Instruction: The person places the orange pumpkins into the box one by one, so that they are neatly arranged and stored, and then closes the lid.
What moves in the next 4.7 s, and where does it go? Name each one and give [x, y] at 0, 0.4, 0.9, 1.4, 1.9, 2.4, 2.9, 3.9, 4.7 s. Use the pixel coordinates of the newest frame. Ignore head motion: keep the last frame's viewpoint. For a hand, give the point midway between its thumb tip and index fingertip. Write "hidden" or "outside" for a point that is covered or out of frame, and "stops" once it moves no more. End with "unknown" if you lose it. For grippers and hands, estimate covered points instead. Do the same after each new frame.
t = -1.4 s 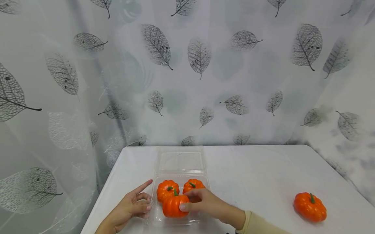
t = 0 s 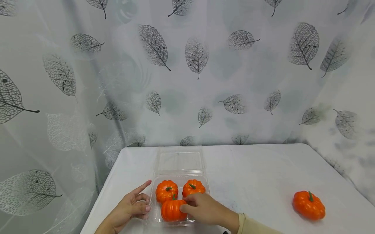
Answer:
right hand: [182, 206] [181, 208] [179, 209] [176, 212] [178, 210] [197, 206] [233, 195] [316, 182] [317, 201]

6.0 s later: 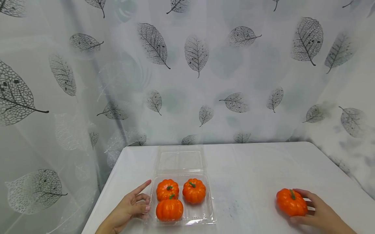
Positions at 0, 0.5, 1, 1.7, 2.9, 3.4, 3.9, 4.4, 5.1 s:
small orange pumpkin: [291, 203] [264, 201] [240, 199] [211, 196] [198, 204] [198, 208] stops
right hand: [294, 203] [269, 200] [246, 199] [216, 193] [202, 203] [202, 207] [203, 208] [204, 205] [205, 206]

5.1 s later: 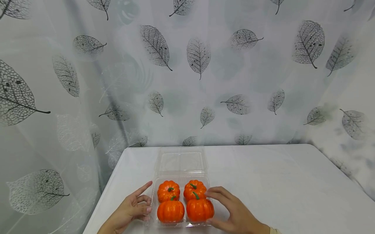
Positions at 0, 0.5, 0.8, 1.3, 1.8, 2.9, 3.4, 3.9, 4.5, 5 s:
left hand: [153, 194] [152, 195] [152, 194] [153, 194] [153, 194] [140, 168] [130, 143] [131, 141] [135, 155] [140, 157]
right hand: [206, 208] [204, 212] [203, 210] [203, 210] [204, 210] [206, 192] [212, 154] [228, 132] [225, 146] unknown

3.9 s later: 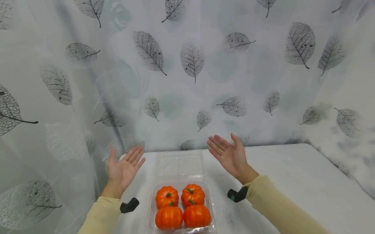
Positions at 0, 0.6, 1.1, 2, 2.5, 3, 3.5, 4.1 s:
left hand: [127, 147] [132, 161] [137, 163] [135, 155] [133, 157] [137, 170] [146, 191] [145, 206]
right hand: [224, 134] [222, 149] unknown

